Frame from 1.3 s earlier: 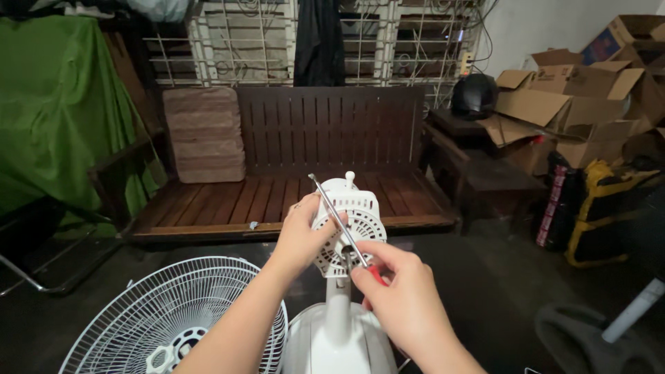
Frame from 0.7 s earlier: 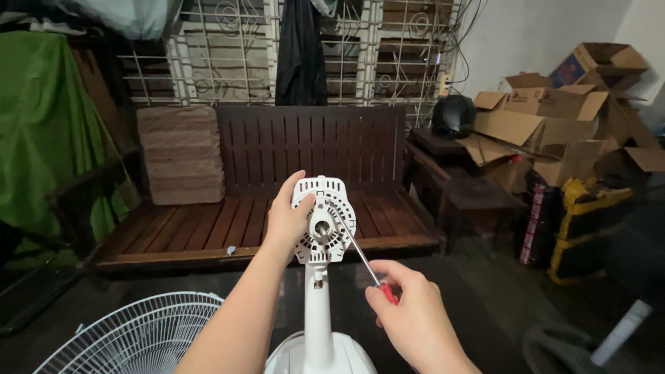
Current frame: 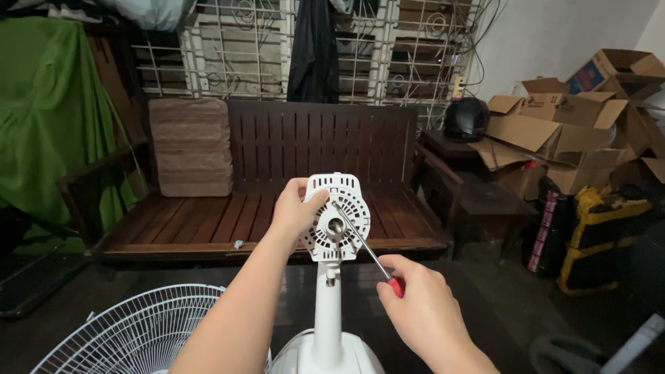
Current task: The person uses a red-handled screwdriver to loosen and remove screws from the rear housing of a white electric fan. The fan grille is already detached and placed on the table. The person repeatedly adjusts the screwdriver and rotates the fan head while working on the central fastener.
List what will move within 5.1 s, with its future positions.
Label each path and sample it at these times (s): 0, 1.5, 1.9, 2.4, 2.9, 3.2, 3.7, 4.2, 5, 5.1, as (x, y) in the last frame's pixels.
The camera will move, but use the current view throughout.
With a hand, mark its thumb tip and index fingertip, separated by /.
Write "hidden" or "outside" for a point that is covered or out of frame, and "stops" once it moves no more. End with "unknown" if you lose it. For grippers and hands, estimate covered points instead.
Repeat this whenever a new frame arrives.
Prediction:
red-handled screwdriver: (380, 266) (364, 242) (369, 246) (363, 247) (362, 248) (361, 249) (366, 245) (379, 288) (379, 271) (375, 273)
white electric fan: (331, 253) (335, 259) (335, 259) (336, 260) (335, 262) stops
left hand: (327, 194)/(316, 185) (336, 199)/(330, 178) (333, 198)/(329, 177) (336, 200)/(331, 181) (336, 200)/(332, 186) (338, 201)/(333, 187) (339, 204)/(335, 188) (338, 205)/(340, 184) (362, 235)/(341, 181) (361, 235)/(340, 181)
right hand: (380, 286)/(383, 261) (396, 294)/(386, 268) (386, 297)/(393, 274) (388, 299)/(384, 280) (384, 302)/(382, 286) (385, 299)/(384, 285) (390, 293)/(392, 267) (374, 273)/(369, 277) (376, 245)/(364, 247) (368, 248)/(362, 256)

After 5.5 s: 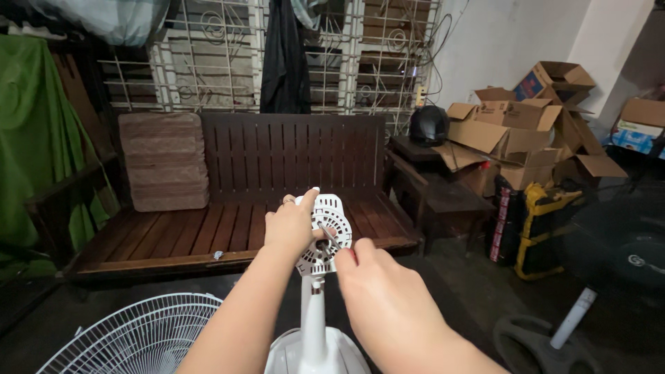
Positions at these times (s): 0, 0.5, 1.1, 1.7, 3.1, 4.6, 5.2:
red-handled screwdriver: (337, 246) (357, 252) (355, 254) (361, 262) (369, 267) (363, 257) (363, 258)
white electric fan: (316, 268) (317, 267) (317, 269) (317, 270) (323, 278) stops
left hand: (332, 239)/(313, 189) (328, 243)/(313, 189) (328, 245)/(314, 189) (328, 246)/(314, 192) (310, 243)/(317, 204) (317, 246)/(318, 201) (318, 246)/(317, 201)
right hand: (359, 291)/(353, 270) (366, 274)/(379, 250) (364, 267)/(377, 256) (369, 277)/(383, 260) (384, 287)/(386, 264) (371, 267)/(381, 256) (377, 264)/(383, 252)

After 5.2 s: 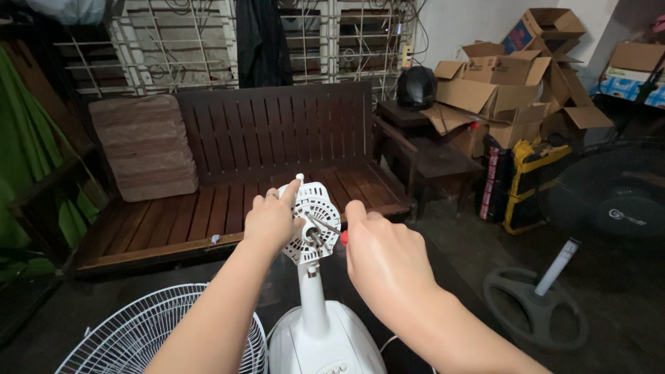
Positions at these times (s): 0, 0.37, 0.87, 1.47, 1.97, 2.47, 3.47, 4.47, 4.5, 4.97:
red-handled screwdriver: (343, 237) (335, 239) (340, 233) (338, 235) (328, 225) (348, 225) (343, 217) (337, 222) (336, 223) (343, 222)
left hand: (301, 223)/(296, 178) (312, 225)/(295, 180) (315, 228)/(296, 177) (311, 224)/(307, 212) (294, 209)/(291, 187) (292, 203)/(289, 185) (304, 188)/(300, 183) (302, 187)/(302, 190) stops
right hand: (357, 241)/(363, 229) (349, 264)/(350, 232) (352, 239)/(359, 230) (347, 260)/(352, 231) (359, 252)/(354, 236) (351, 224)/(373, 235) (350, 236)/(358, 223) (346, 239)/(356, 221) (348, 249)/(355, 221) (349, 231)/(365, 235)

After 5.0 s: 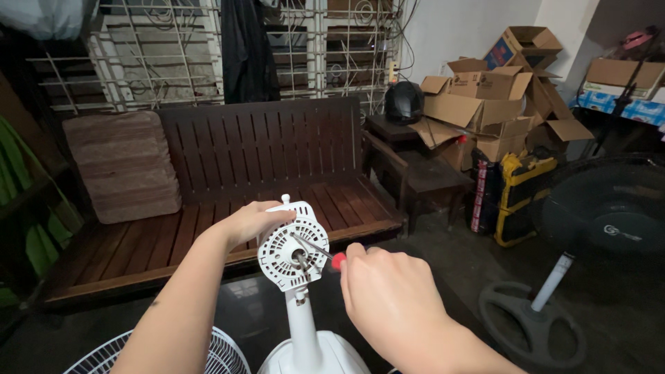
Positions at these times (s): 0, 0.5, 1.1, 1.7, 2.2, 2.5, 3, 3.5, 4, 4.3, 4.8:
left hand: (291, 215)/(292, 217) (291, 215)/(292, 220) (295, 278)/(285, 203) (296, 267)/(292, 203) (299, 268)/(294, 200) (294, 267)/(295, 200) (286, 256)/(302, 200) (279, 231)/(284, 212) stops
right hand: (345, 270)/(362, 273) (347, 275)/(358, 266) (342, 270)/(354, 269) (345, 273)/(358, 271) (346, 271)/(359, 269) (346, 271)/(360, 269) (345, 271)/(361, 269) (344, 272)/(358, 270) (345, 273)/(360, 272) (344, 272)/(359, 271) (351, 295)/(350, 264)

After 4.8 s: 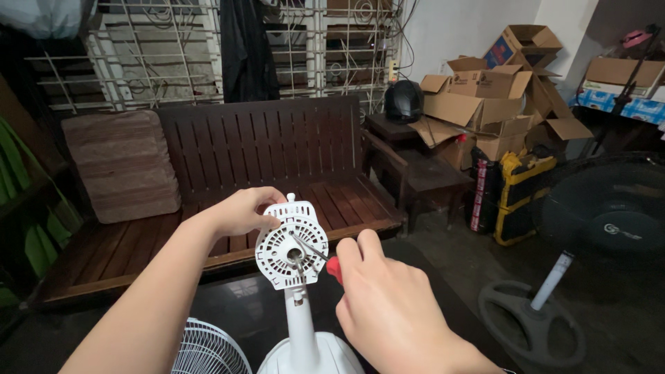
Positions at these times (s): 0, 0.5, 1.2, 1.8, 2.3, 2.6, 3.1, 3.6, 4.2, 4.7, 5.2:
right hand: (350, 295)/(349, 263) (338, 282)/(352, 270) (336, 282)/(356, 275) (335, 280)/(354, 276) (347, 295)/(355, 273) (333, 280)/(361, 269) (342, 275)/(363, 278) (356, 299)/(356, 266) (353, 302)/(356, 270) (327, 287)/(359, 270) (338, 284)/(359, 281)

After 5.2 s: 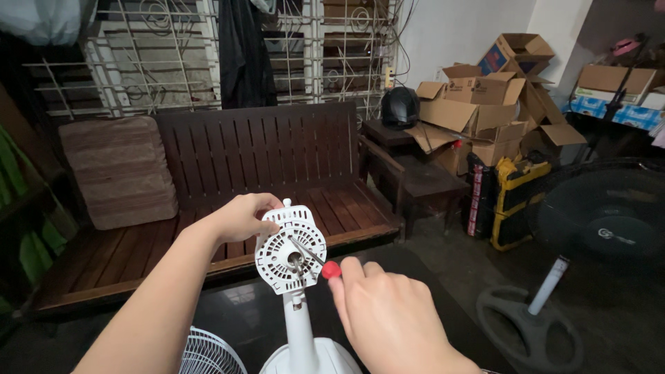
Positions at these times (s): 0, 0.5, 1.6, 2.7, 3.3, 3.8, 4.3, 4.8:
red-handled screwdriver: (329, 269) (332, 270) (332, 276) (333, 271) (332, 277) (316, 263) (322, 268) (313, 264)
right hand: (337, 289)/(357, 287) (348, 302)/(354, 277) (356, 315)/(357, 280) (335, 288)/(352, 286) (335, 297)/(351, 287) (346, 302)/(342, 287) (334, 298)/(343, 290) (335, 307)/(334, 292)

